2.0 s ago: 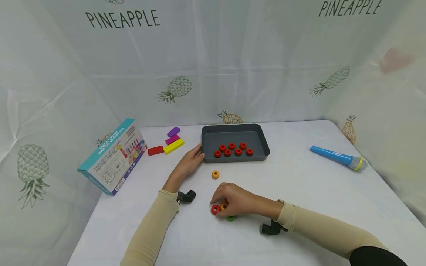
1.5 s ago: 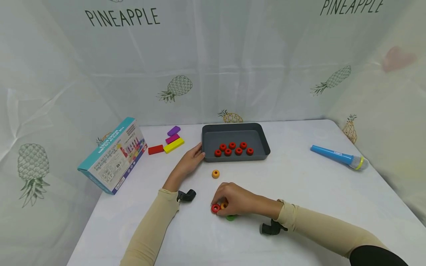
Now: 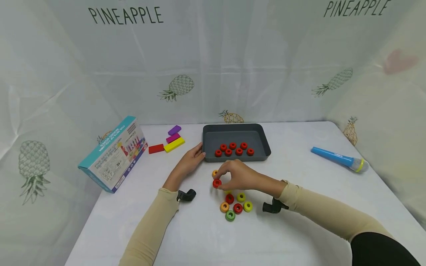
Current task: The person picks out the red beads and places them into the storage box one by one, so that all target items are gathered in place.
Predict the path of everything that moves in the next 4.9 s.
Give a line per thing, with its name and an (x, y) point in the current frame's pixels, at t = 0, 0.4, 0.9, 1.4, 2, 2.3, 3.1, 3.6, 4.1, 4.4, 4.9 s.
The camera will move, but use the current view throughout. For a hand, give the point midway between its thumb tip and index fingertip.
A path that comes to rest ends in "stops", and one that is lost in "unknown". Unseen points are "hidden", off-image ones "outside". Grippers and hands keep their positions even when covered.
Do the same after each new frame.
red bead: (217, 183) (218, 173) (222, 160) (224, 153) (227, 146) (228, 143) stops
right hand: (217, 187) (218, 176) (222, 163) (225, 155) (227, 148) (228, 145) (227, 139) (227, 140) (227, 141) (228, 141) (229, 138)

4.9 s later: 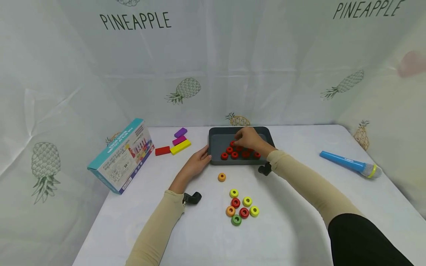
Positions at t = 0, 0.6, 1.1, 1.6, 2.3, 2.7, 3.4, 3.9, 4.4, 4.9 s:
red bead: (235, 202) (235, 202) (235, 202) (235, 202) (235, 202) (235, 202) (236, 203) (236, 200) (237, 192) (238, 180)
right hand: (236, 141) (236, 147) (236, 158) (236, 175) (236, 200) (237, 206) (236, 207) (237, 205) (238, 195) (239, 183)

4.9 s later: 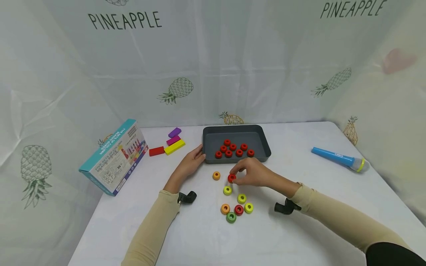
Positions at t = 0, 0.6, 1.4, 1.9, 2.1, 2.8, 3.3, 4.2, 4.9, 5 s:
red bead: (232, 178) (233, 162) (235, 147) (238, 143) stops
right hand: (233, 181) (233, 164) (237, 149) (240, 143) (240, 142) (239, 141) (240, 140) (240, 148) (236, 167) (236, 170)

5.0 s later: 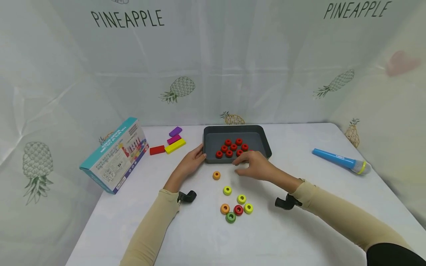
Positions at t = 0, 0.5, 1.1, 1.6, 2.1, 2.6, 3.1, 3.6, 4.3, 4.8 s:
red bead: (238, 210) (238, 210) (238, 210) (238, 210) (239, 209) (238, 205) (236, 192) (233, 175) (232, 157) (233, 147)
right hand: (236, 170) (235, 189) (237, 209) (238, 214) (237, 215) (237, 211) (236, 196) (234, 179) (232, 159) (233, 149)

